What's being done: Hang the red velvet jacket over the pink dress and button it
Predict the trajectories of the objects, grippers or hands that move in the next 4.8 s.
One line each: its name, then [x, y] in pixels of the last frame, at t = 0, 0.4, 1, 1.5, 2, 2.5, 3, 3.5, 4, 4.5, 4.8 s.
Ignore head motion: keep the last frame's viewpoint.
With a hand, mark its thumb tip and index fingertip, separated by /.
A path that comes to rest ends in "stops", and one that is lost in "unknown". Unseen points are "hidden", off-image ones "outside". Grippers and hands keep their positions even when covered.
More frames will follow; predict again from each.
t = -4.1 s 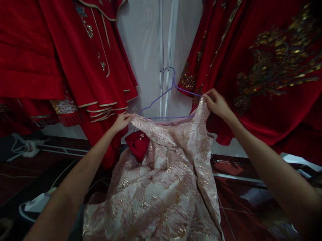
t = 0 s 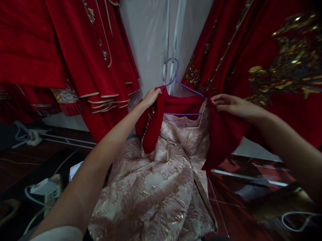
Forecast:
red velvet jacket: [176, 107] [177, 128] [174, 121] [174, 123] [173, 124] [173, 124] [175, 123] [175, 122] [174, 122] [173, 123] [173, 120]
left hand: [160, 90]/[161, 94] [158, 93]/[160, 96] [170, 121]/[169, 116] [170, 117]/[167, 115] [171, 117]/[172, 116] [172, 119]/[173, 118] [172, 118]/[177, 116] [169, 122]/[174, 119] [176, 129]/[183, 137] [155, 124]/[155, 124] [153, 127]/[153, 125]
right hand: [214, 107]/[212, 101] [171, 115]/[171, 110] [172, 121]/[173, 112] [173, 115]/[174, 112] [175, 116]/[176, 113] [174, 118]/[175, 113] [174, 118]/[175, 109] [183, 132]/[183, 120] [175, 143]/[177, 133] [181, 120]/[184, 114] [164, 131]/[163, 126]

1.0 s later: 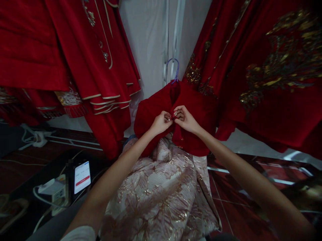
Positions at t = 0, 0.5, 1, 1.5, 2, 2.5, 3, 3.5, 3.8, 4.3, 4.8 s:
left hand: [172, 121]/[171, 116] [171, 116]/[169, 115] [172, 117]/[174, 116] [174, 119]/[175, 118] [174, 118]/[179, 116] [171, 122]/[176, 119] [178, 129]/[186, 137] [157, 124]/[157, 124] [156, 127]/[155, 125] [160, 127]/[160, 125] [161, 128]/[159, 125]
right hand: [174, 121]/[175, 112] [175, 115]/[176, 111] [177, 115]/[178, 112] [176, 118]/[177, 113] [176, 118]/[177, 109] [185, 131]/[185, 120] [178, 142]/[179, 132] [183, 119]/[186, 114] [167, 131]/[165, 126] [163, 127]/[164, 124] [162, 126]/[163, 125]

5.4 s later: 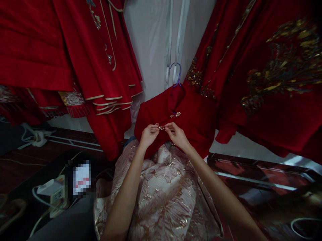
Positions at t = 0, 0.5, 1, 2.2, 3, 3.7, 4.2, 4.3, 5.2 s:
left hand: [159, 131]/[158, 127] [156, 144]/[157, 141] [161, 142]/[159, 140] [168, 145]/[168, 143] stops
right hand: [168, 129]/[166, 128] [177, 146]/[177, 142] [178, 145]/[180, 143] [171, 142]/[172, 139] [172, 142]/[171, 140] [175, 142]/[173, 140] [174, 142]/[172, 139] [174, 142]/[171, 139] [173, 145]/[172, 139]

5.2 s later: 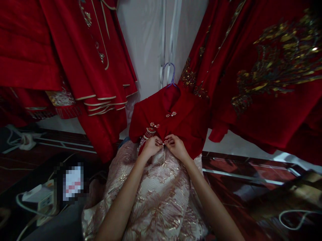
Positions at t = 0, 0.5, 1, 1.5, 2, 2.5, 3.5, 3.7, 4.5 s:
left hand: [162, 147]/[162, 143] [166, 145]/[162, 143] [164, 147]/[162, 145] [164, 145]/[163, 144] [166, 146]/[163, 145] [169, 145]/[165, 145] [158, 129]/[157, 129] [162, 127]/[161, 130] [175, 117]/[174, 115]
right hand: [168, 145]/[166, 139] [179, 156]/[177, 148] [170, 147]/[168, 143] [166, 145]/[168, 144] [167, 145]/[168, 144] [168, 145]/[169, 143] [177, 151]/[176, 149] [178, 151]/[177, 149] [192, 155]/[189, 153]

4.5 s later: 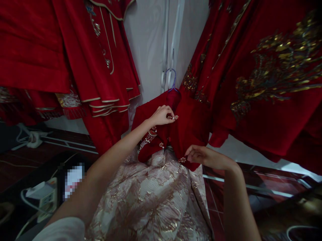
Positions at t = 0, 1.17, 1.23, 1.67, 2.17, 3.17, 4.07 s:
red velvet jacket: [174, 127] [168, 104] [167, 104] [173, 104] [142, 131] [137, 140] [137, 140]
pink brocade dress: [157, 197] [157, 197] [157, 197] [157, 197] [157, 197] [157, 179] [157, 181]
right hand: [189, 159]/[187, 156] [177, 107]/[190, 101] [183, 105]/[194, 100] [202, 99]/[209, 107] [207, 100]/[208, 110] [218, 108]/[217, 112] [226, 110]/[222, 110]

